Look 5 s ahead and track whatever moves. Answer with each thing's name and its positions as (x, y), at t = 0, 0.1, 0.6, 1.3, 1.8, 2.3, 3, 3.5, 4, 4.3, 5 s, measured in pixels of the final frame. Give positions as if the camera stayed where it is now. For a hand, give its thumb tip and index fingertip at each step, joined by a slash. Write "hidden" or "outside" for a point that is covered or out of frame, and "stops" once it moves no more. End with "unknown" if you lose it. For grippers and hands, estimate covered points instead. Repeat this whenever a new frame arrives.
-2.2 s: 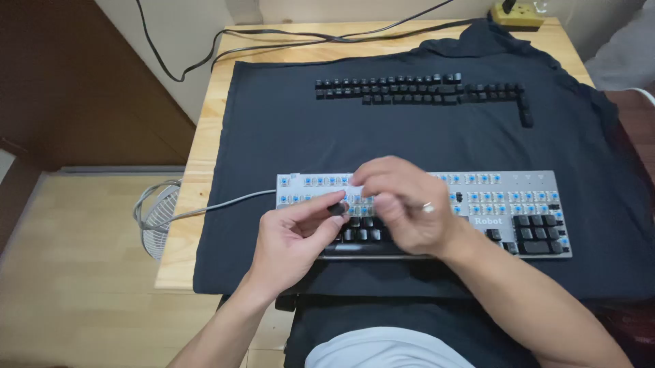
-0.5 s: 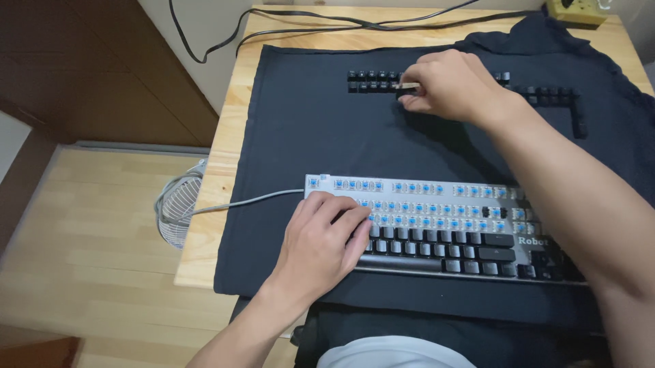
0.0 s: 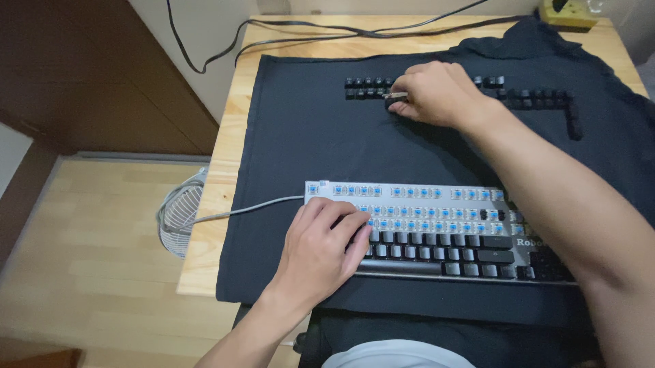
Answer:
wire keycap puller: (401, 96) (397, 96) (397, 104) (383, 183) (384, 189) (368, 210) (366, 211) (366, 218) (368, 219) (394, 210) (375, 224)
left hand: (368, 227)/(368, 215) (368, 226)/(367, 215) (369, 225)/(370, 216) (378, 259)/(355, 219) (377, 260)/(348, 219) (376, 259)/(349, 216) (376, 256)/(353, 216) (376, 255)/(356, 216) (374, 251)/(356, 218) (372, 248)/(353, 216) (364, 237)/(354, 229)
right hand: (394, 109)/(396, 92) (394, 107)/(395, 95) (400, 115)/(386, 97) (366, 199)/(356, 192) (367, 202)/(364, 197) (360, 219)/(364, 218) (357, 221)/(368, 221) (360, 220)/(356, 221) (363, 219)/(356, 220) (371, 214)/(370, 216) (361, 230)/(358, 230)

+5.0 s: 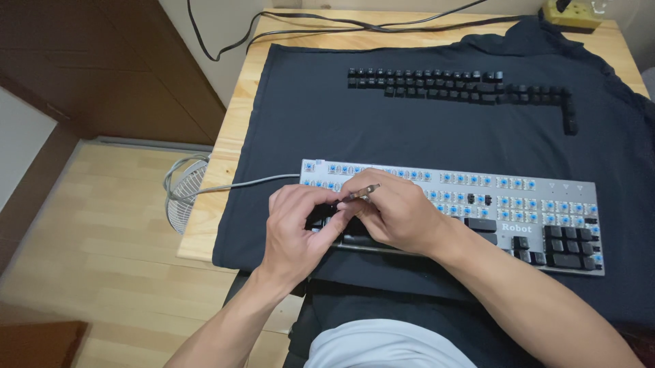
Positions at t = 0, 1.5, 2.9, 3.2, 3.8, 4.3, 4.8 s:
wire keycap puller: (356, 194) (374, 221) (384, 89) (384, 86) (374, 74) (354, 146) (361, 146)
black keycap: (335, 206) (338, 204) (375, 95) stops
left hand: (347, 209)/(337, 200) (337, 212)/(335, 196) (353, 218)/(349, 202) (352, 219)/(349, 201) (356, 221)/(351, 198) (341, 212)/(336, 193) (332, 206)/(326, 190)
right hand: (343, 199)/(340, 199) (350, 199)/(346, 196) (380, 98)/(380, 83) (381, 96)/(382, 80) (370, 97)/(376, 69) (337, 165)/(325, 153) (343, 165)/(344, 149)

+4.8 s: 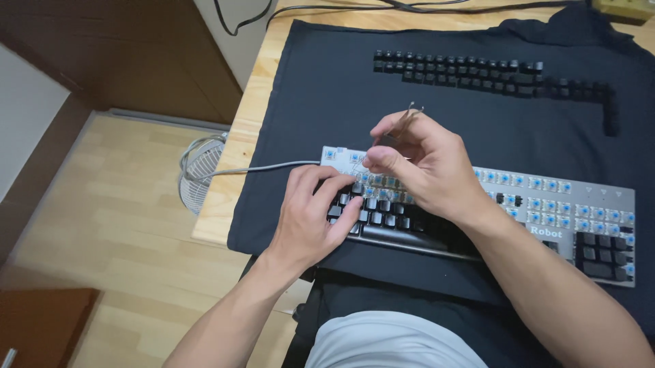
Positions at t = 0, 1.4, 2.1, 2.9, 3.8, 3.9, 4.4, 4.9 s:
wire keycap puller: (393, 135) (364, 172) (358, 181) (395, 172) (367, 187) (366, 184) (391, 191) (382, 212)
left hand: (356, 197)/(351, 180) (373, 218)/(351, 178) (379, 247)/(352, 175) (381, 249)/(352, 178) (362, 202)/(349, 194) (363, 202)/(348, 194) (353, 195)/(355, 170) (357, 197)/(357, 175)
right hand: (373, 154)/(375, 137) (357, 181)/(358, 177) (355, 185)/(357, 180) (370, 175)/(365, 173) (355, 191)/(358, 189) (355, 191)/(358, 189) (363, 185)/(361, 180) (381, 194)/(378, 204)

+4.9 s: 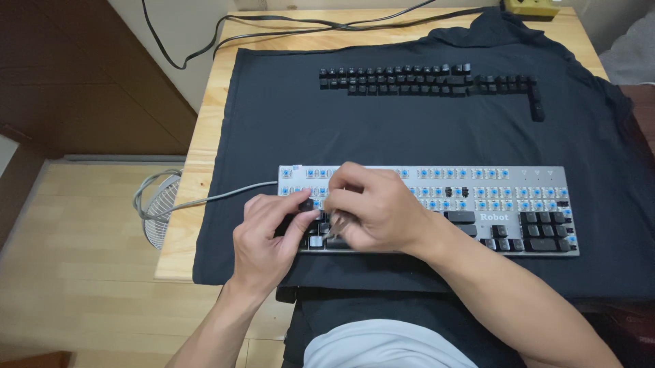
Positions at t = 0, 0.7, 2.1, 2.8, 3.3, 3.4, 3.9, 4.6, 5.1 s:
wire keycap puller: (337, 222) (335, 215) (339, 84) (339, 83) (336, 85) (335, 85) (326, 83) (304, 144) (303, 163)
black keycap: (306, 205) (315, 200) (341, 92) (338, 90) hidden hidden hidden (341, 91) (341, 91)
left hand: (313, 210)/(309, 190) (303, 212)/(309, 184) (318, 215)/(317, 191) (321, 216)/(320, 192) (321, 217)/(321, 191) (322, 217)/(321, 191) (322, 215)/(324, 192) (294, 204)/(297, 193) (278, 197)/(288, 191)
right hand: (332, 204)/(332, 214) (319, 202)/(312, 193) (349, 97)/(347, 88) (343, 90)/(336, 79) (341, 94)/(346, 90) (343, 92)/(350, 93) (332, 88)/(331, 81) (290, 156)/(294, 166) (290, 172)/(295, 182)

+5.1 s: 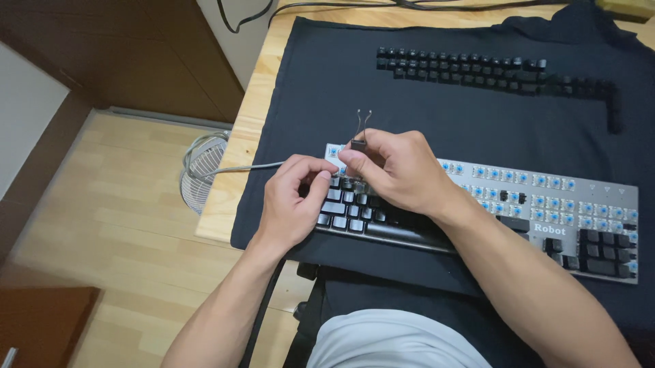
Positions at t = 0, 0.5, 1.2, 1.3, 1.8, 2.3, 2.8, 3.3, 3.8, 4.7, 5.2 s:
wire keycap puller: (358, 144) (355, 161) (354, 170) (350, 171) (348, 175) (348, 177) (374, 160) (358, 176) (353, 178) (367, 166) (372, 186)
black keycap: (336, 183) (336, 183) (336, 183) (336, 183) (336, 183) (336, 183) (351, 185) (343, 190) (341, 190) (345, 184) (342, 179)
left hand: (325, 175)/(336, 171) (327, 173)/(338, 171) (330, 176)/(340, 171) (330, 176)/(339, 172) (330, 178)/(338, 173) (332, 177)/(339, 172) (349, 189)/(347, 172) (353, 187)/(348, 179) (352, 190)/(342, 183) (352, 190)/(348, 169) (346, 185)/(345, 169)
right hand: (345, 151)/(346, 162) (345, 169)/(353, 177) (344, 179)/(355, 181) (343, 178)/(354, 180) (342, 180)/(350, 183) (341, 181)/(346, 183) (357, 169)/(357, 169) (345, 183)/(352, 189) (347, 185)/(357, 185) (355, 173)/(354, 166) (363, 172)/(360, 180)

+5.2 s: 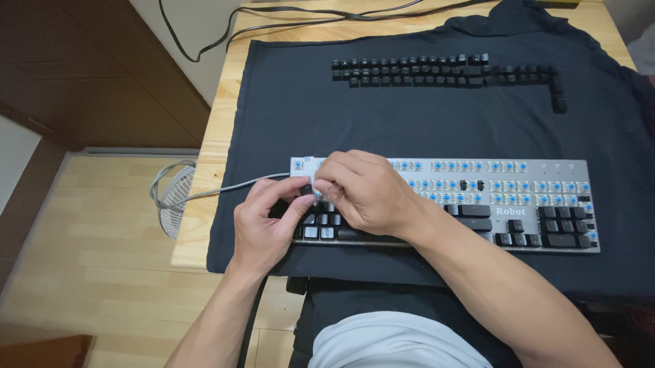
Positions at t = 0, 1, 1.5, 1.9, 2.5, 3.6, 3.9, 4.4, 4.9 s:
wire keycap puller: (330, 193) (332, 192) (330, 187) (356, 109) (344, 79) (328, 85) (361, 108) (381, 118) (402, 129)
black keycap: (306, 190) (309, 189) (312, 185) (343, 116) (341, 87) (342, 82) stops
left hand: (310, 195)/(306, 180) (305, 197)/(308, 177) (310, 199)/(303, 168) (323, 202)/(322, 180) (309, 193)/(310, 181) (305, 192)/(307, 180) (300, 194)/(299, 184) (292, 197)/(291, 182) (292, 201)/(291, 182)
right hand: (318, 181)/(319, 189) (319, 199)/(313, 185) (318, 196)/(325, 179) (345, 120)/(351, 109) (346, 89)/(350, 78) (329, 111)/(328, 85) (361, 115)/(357, 106) (358, 148)/(358, 127) (308, 206)/(316, 196)

